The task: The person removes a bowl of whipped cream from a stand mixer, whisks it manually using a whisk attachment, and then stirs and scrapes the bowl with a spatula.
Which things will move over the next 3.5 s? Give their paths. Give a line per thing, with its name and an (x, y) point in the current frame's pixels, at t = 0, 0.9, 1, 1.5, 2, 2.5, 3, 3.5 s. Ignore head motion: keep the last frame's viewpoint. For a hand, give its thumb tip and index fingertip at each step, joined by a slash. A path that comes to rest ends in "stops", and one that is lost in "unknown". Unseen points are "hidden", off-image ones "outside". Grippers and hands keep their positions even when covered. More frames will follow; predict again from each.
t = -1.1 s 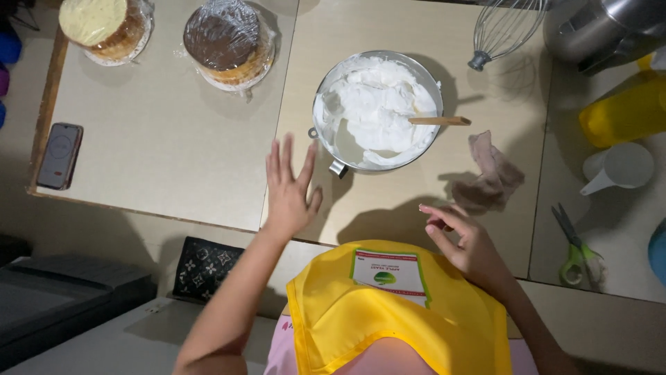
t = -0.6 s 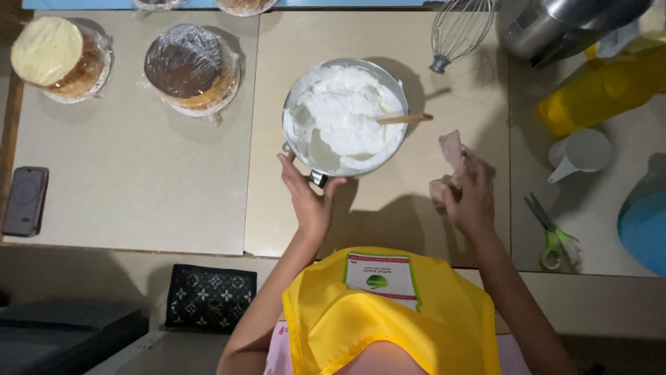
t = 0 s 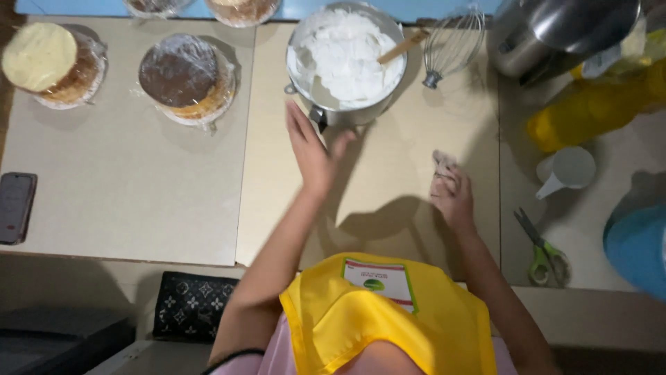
small pinkish-beige cloth: (445, 173) (407, 215) (407, 217) (407, 221) (437, 228) (462, 225) (483, 226) hidden
left hand: (355, 136)/(289, 102) (413, 231)/(411, 211) (398, 228)/(401, 194) (408, 240)/(394, 230) (427, 249)/(419, 236) (456, 226)/(451, 210) (484, 275)/(488, 264) (610, 356)/(606, 350)
right hand: (437, 183)/(448, 165) (415, 197)/(405, 198) (416, 205)/(399, 206) (409, 220)/(409, 221) (440, 221)/(440, 226) (505, 249)/(499, 231) (528, 355)/(523, 341) outside

